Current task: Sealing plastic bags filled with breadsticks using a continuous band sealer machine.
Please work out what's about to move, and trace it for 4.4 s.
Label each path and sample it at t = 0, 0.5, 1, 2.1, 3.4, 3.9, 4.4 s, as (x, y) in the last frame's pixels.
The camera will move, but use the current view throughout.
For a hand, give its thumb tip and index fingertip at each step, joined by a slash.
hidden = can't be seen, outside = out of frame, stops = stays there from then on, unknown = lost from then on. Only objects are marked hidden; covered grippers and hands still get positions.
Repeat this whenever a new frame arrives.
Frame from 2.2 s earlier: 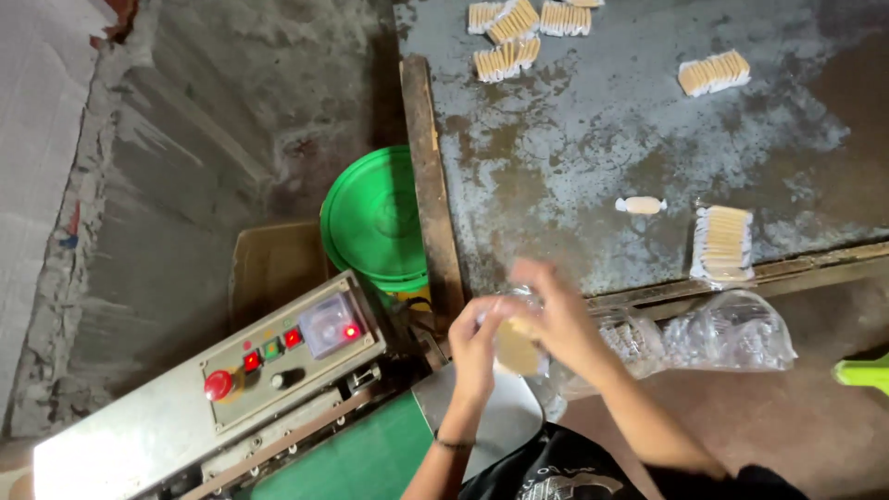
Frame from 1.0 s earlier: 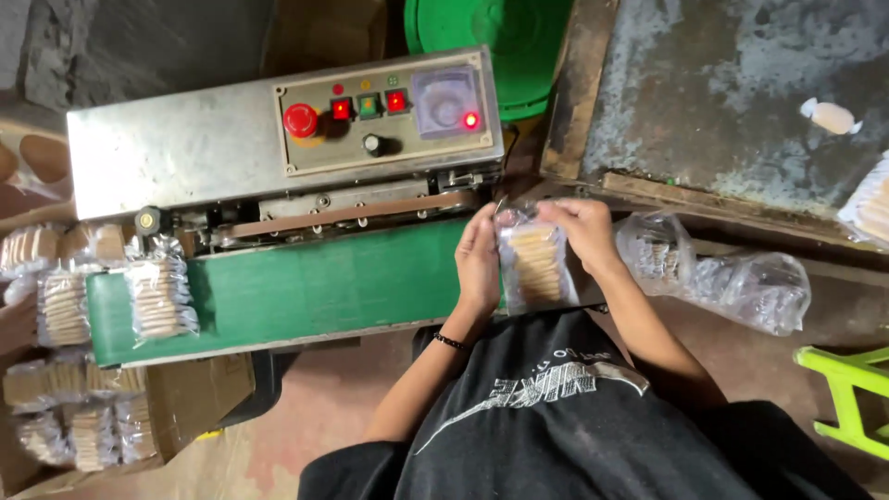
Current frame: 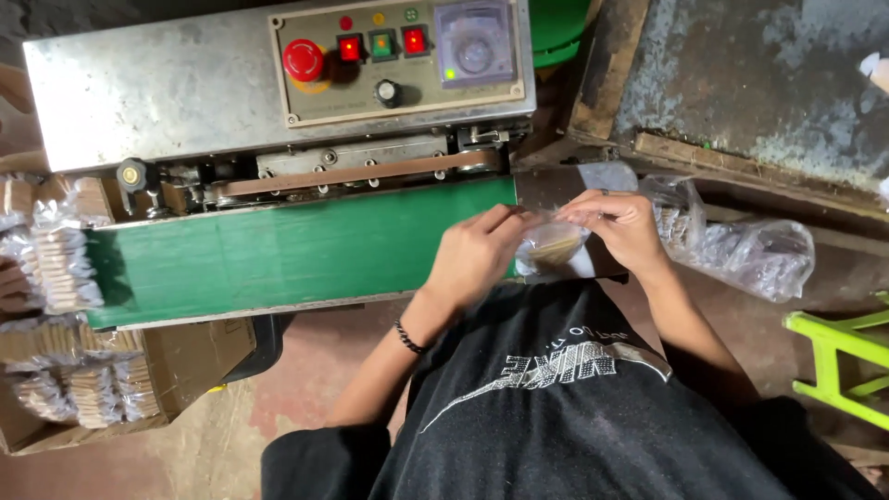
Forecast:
clear bag of breadsticks: (551, 246) (573, 248) (571, 249) (579, 240) (479, 226) stops
left hand: (523, 230)/(529, 225) (540, 242)/(537, 232) (536, 231)/(531, 227) (549, 227)/(548, 220) (432, 230)/(434, 225) (578, 249)/(579, 244) (867, 264)/(863, 259)
right hand: (562, 216)/(559, 219) (582, 226)/(579, 229) (581, 222)/(575, 231) (590, 216)/(576, 219) (576, 170)/(580, 163) (827, 335)/(823, 327) outside

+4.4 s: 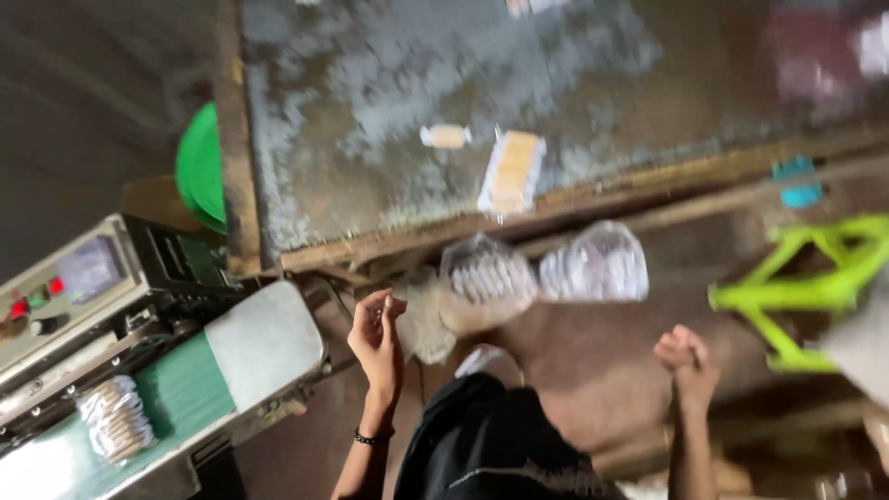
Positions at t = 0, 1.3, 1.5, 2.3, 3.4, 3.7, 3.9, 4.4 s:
clear bag of breadsticks: hidden (337, 15) (346, 18) (391, 81) (365, 160) (329, 202) stops
clear bag of breadsticks: hidden outside outside outside outside outside outside (530, 14)
left hand: (386, 297)/(391, 292) (369, 97)/(339, 81) (365, 94)/(335, 79) (359, 103)/(331, 85) (323, 152)/(327, 152) (306, 235)/(281, 226) (378, 100)/(351, 72) (561, 22)/outside
right hand: (681, 335)/(681, 325) outside outside (381, 69)/(375, 69) (402, 72)/(397, 78) (514, 37)/(514, 34) (549, 46)/(565, 34) (549, 52)/(565, 37)

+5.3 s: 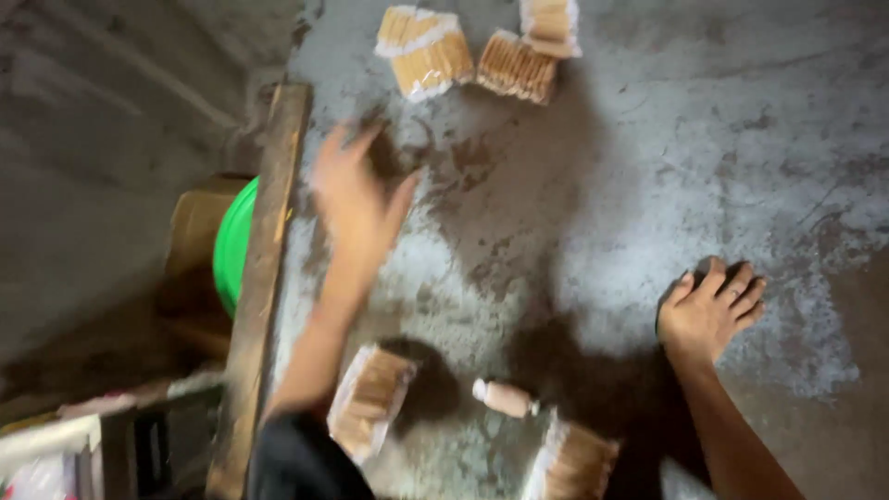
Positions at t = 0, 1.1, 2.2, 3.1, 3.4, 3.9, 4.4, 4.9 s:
clear bag of breadsticks: (431, 62) (397, 288) (332, 362) stops
clear bag of breadsticks: (413, 26) (413, 26) (413, 26) (412, 329) (403, 347) stops
clear bag of breadsticks: (550, 24) hidden hidden hidden hidden (556, 23) (572, 118) (433, 430)
left hand: (411, 184)/(365, 145) (439, 305)/(437, 286) (324, 352)/(316, 298) (431, 358)/(416, 300) (429, 310)/(433, 253) (550, 52)/(559, 48) (551, 99)/(560, 96) (403, 446)/(409, 445)

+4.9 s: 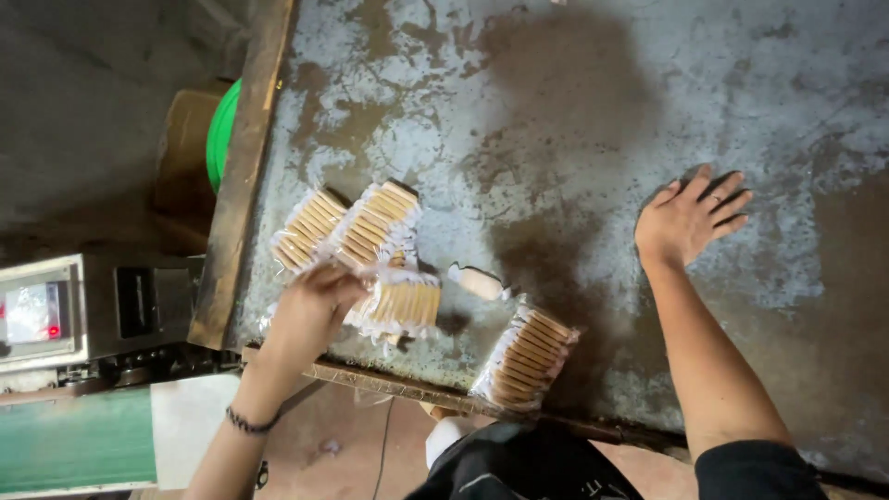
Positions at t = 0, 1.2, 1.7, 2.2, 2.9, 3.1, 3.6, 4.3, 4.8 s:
clear bag of breadsticks: (397, 303) (430, 329) stops
clear bag of breadsticks: hidden (560, 40) (410, 311) outside outside outside outside outside outside
left hand: (361, 298)/(367, 298) (550, 67)/(564, 38) unknown
right hand: (680, 184)/(709, 169) (668, 204)/(709, 186) (660, 236)/(684, 211) outside outside outside (123, 430)/(140, 427) (164, 351)/(171, 357) (155, 352)/(165, 352)

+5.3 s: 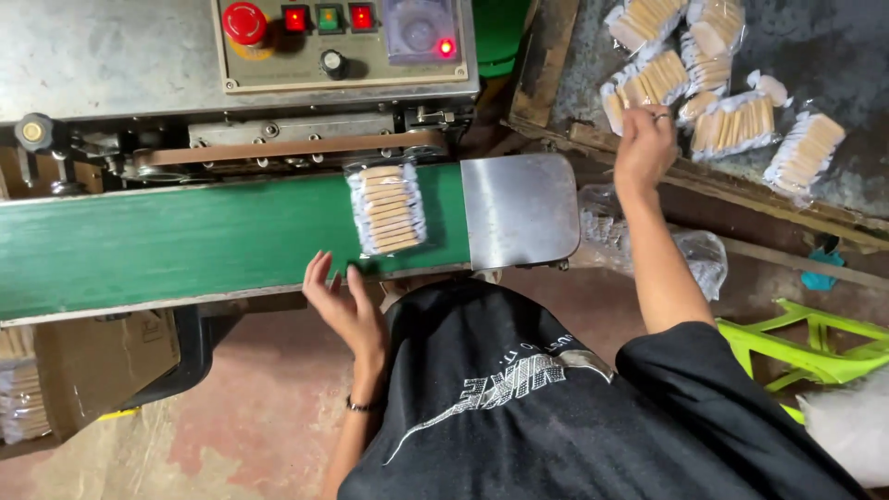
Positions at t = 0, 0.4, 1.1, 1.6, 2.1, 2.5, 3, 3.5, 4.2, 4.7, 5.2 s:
clear bag of breadsticks: (646, 86) (587, 207) (497, 237) (487, 246) (492, 230) (490, 246) (484, 229) (474, 236) stops
left hand: (347, 269)/(328, 255) (520, 263)/(501, 195) (481, 197)/(489, 201) (466, 193)/(468, 198) (495, 251)/(480, 235) (492, 267)/(478, 244) (489, 249)/(470, 235) (462, 220)/(466, 198) (473, 227)/(453, 231) (473, 222)/(459, 216) (463, 222)/(462, 206)
right hand: (632, 114)/(626, 114) (612, 183)/(602, 184) (521, 208)/(526, 207) (491, 194)/(495, 209) (512, 200)/(514, 177) (499, 242)/(491, 216) (493, 236)/(498, 209) (480, 224)/(485, 210) (478, 240)/(482, 204) (478, 223)/(487, 207) (483, 225)/(473, 201)

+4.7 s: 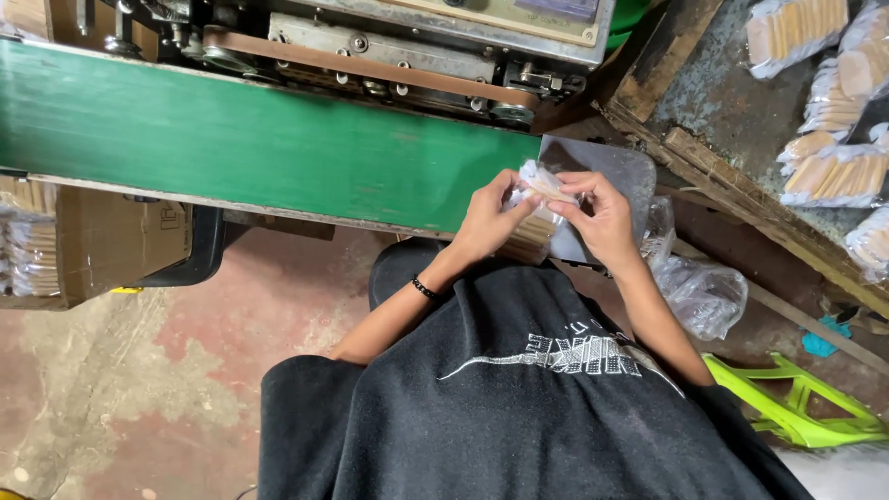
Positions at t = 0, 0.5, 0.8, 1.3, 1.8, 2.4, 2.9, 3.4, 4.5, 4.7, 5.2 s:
clear bag of breadsticks: (538, 211) (540, 215) (538, 215) (539, 221) (545, 215) (550, 222) (556, 217) (554, 219) (541, 214) (539, 216) (533, 228)
left hand: (543, 203)/(528, 191) (534, 200)/(536, 182) (532, 189)/(535, 187) (533, 193)/(542, 180) (544, 209)/(553, 161) (586, 193)/(594, 163) (555, 240)/(551, 196) (557, 242)/(540, 211) (563, 222)/(550, 169) (564, 215)/(557, 171) (570, 190)/(568, 185)
right hand: (549, 206)/(563, 191) (560, 211)/(556, 181) (558, 209)/(553, 180) (564, 210)/(563, 196) (574, 193)/(559, 198) (584, 222)/(575, 213) (582, 222)/(584, 230) (580, 207)/(561, 206) (560, 211)/(563, 183) (558, 219)/(566, 184) (573, 200)/(583, 196)

